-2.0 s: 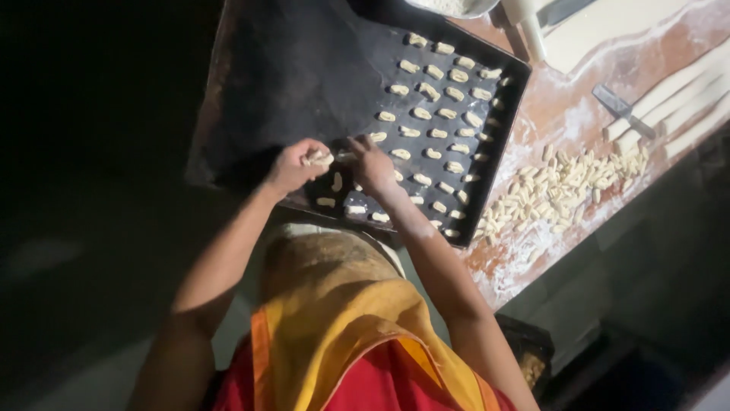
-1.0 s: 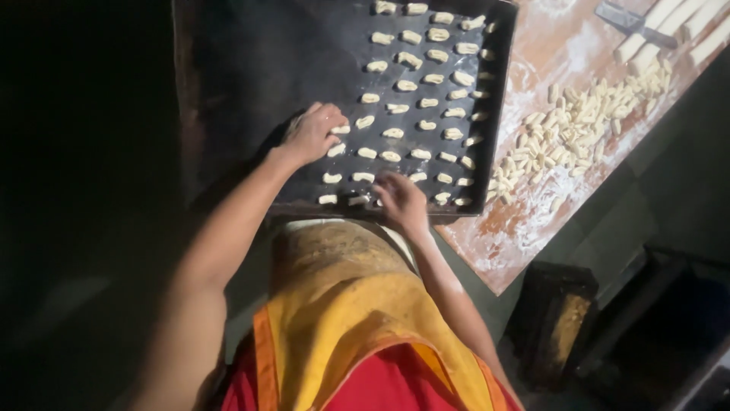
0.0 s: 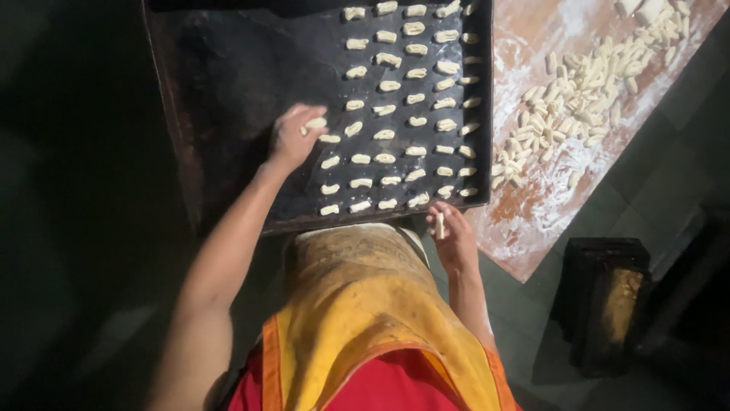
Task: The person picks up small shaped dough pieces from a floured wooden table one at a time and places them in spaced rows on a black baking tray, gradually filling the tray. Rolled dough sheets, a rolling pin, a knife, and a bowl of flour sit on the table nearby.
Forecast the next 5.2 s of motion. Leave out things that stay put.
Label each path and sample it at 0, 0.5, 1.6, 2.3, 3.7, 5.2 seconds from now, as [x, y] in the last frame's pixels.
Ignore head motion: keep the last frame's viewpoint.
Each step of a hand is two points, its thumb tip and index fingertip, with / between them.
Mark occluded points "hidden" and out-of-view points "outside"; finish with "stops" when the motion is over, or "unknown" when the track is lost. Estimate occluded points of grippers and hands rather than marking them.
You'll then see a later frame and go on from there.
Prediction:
small dough piece: [315, 123] [328, 106] [340, 110] stops
thick folded dough piece: hidden hidden [284, 58] [348, 74] hidden [336, 67]
small dough piece: hidden hidden hidden hidden [366, 74] [336, 42]
left hand: [326, 132]/[324, 111] [325, 119]/[326, 102] [278, 71]/[277, 50] [338, 86]/[347, 68] [359, 79]/[360, 71] [501, 199]/[510, 190]
right hand: [447, 210]/[438, 204] [461, 222]/[452, 217] [477, 252]/[467, 243] [476, 249]/[466, 242] [500, 190]/[483, 169] [542, 230]/[538, 224]

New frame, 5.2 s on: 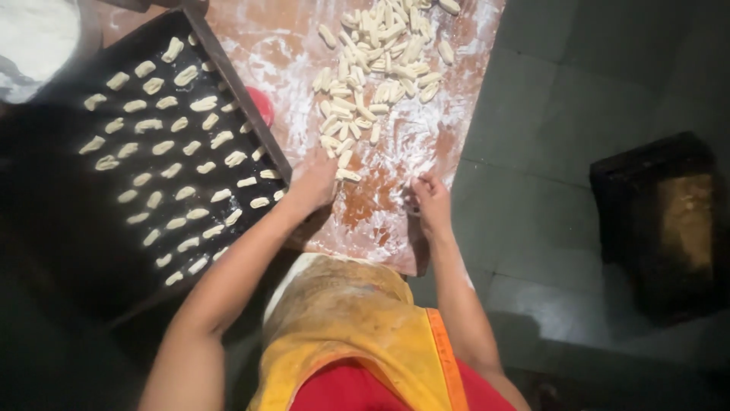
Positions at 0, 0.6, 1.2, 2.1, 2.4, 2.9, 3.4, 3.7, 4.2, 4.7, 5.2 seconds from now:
thick folded dough piece: hidden [287, 186] [100, 124] [39, 117] [45, 103] stops
small dough piece: hidden hidden hidden hidden hidden [206, 182] [103, 260] [124, 271] [123, 275] [123, 296] [123, 296]
small dough piece: hidden hidden hidden hidden hidden hidden hidden hidden hidden [108, 248] [124, 247]
small dough piece: hidden hidden hidden [301, 188] [354, 192] [390, 192] [295, 193] [156, 216] [128, 219] [104, 222] [101, 224]
left hand: [331, 178]/[335, 164] [277, 197]/[278, 181] [87, 128]/[79, 115] [28, 135]/outside [254, 186]/[256, 173] [218, 189]/[214, 171] [115, 259]/[120, 247] [134, 269]/[144, 257] [136, 273]/[144, 257] [109, 250]/[107, 236] [122, 255]/[115, 243]
right hand: [414, 181]/[415, 175] [380, 133]/[404, 123] [340, 157]/[346, 146] [307, 191]/[316, 174] [357, 196]/[364, 180] [392, 197]/[394, 180] [307, 193]/[309, 174] [173, 219]/[172, 202] [112, 256]/[113, 250] [115, 216]/[125, 212] [126, 224]/[101, 215]

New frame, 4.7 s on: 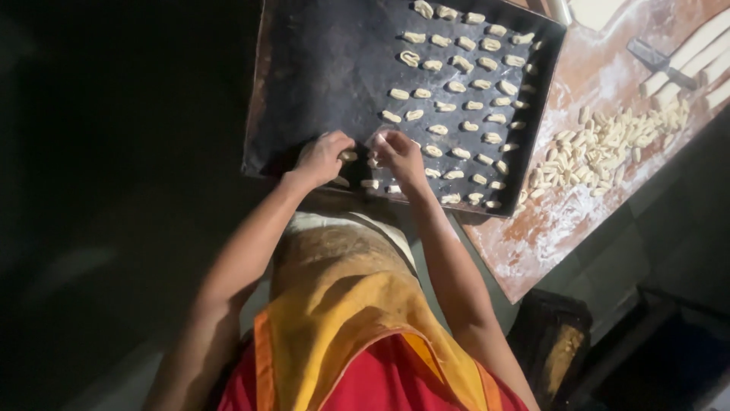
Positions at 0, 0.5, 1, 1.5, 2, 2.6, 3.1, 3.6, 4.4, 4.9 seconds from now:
small dough piece: [348, 155] [355, 164] [327, 190] stops
small dough piece: [378, 142] [361, 135] [336, 160] stops
small dough piece: hidden hidden hidden hidden hidden hidden hidden [492, 212] [336, 117] [344, 123]
small dough piece: hidden hidden hidden hidden hidden hidden hidden hidden [407, 112] [350, 113]
left hand: [339, 154]/[351, 145] [342, 165]/[348, 153] [348, 174]/[360, 152] [540, 228]/[556, 225] [531, 223]/[537, 208] [529, 212]/[535, 192] [515, 211]/[516, 199] [498, 205]/[500, 190] [332, 123]/[341, 105] [330, 124]/[338, 121]
right hand: [379, 141]/[377, 139] [361, 143]/[357, 124] [501, 209]/[512, 201] [539, 226]/[543, 217] [543, 239]/[556, 230] [551, 228]/[571, 215] [524, 215]/[537, 212] [568, 246]/[559, 232] [408, 117]/[410, 107] [370, 90]/[366, 80]

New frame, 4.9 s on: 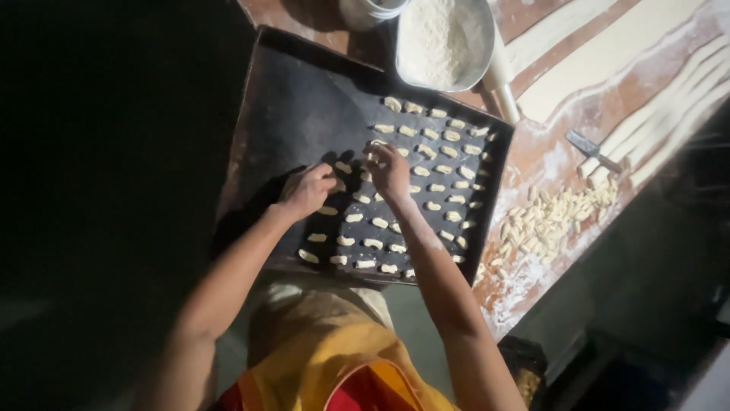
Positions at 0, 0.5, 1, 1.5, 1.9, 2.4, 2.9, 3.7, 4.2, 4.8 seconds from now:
small dough piece: [373, 158] [347, 144] [355, 147] [355, 147] [358, 152] [363, 165] stops
small dough piece: hidden hidden [356, 128] [366, 140] stops
loosely folded dough piece: hidden hidden hidden hidden hidden [344, 118] [341, 110] [358, 114] stops
left hand: [325, 186]/[331, 184] [328, 185]/[334, 176] [349, 139]/[363, 119] [355, 142]/[360, 131] [351, 156]/[354, 147] [364, 131]/[368, 118] [341, 111]/[352, 101] [364, 118]/[367, 111] [363, 115]/[364, 106] [366, 119]/[365, 105]
right hand: [362, 162]/[360, 154] [344, 152]/[345, 133] [460, 294]/[468, 285] [399, 381]/[401, 379] [394, 352]/[392, 350] [390, 357]/[386, 355] [390, 358]/[385, 356] [389, 355]/[387, 352] [381, 363]/[377, 361] [387, 357]/[383, 354]

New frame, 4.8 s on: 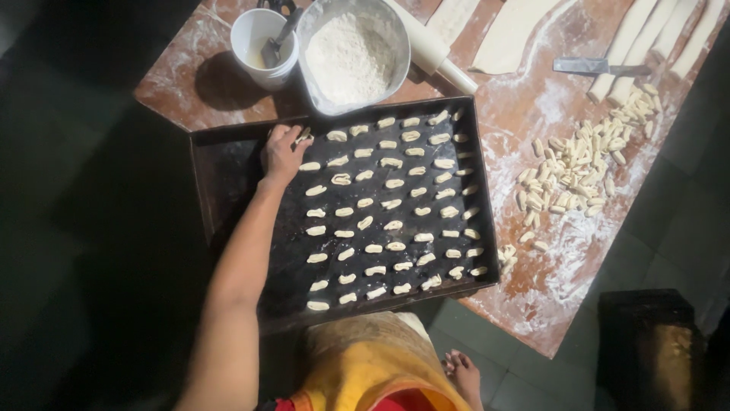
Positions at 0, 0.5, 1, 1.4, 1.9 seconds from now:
loosely folded dough piece: [305, 138] [308, 143] [320, 135] stops
small dough piece: hidden hidden [283, 240] [286, 270] [308, 305]
left hand: [310, 141]/[302, 129] [304, 140]/[303, 132] [281, 223]/[277, 208] [289, 283]/[285, 266] [295, 304]/[304, 298]
right hand: [453, 350]/[449, 348] [453, 346]/[449, 345] [447, 343]/[446, 343] [472, 322]/[468, 319] [508, 324]/[506, 331]

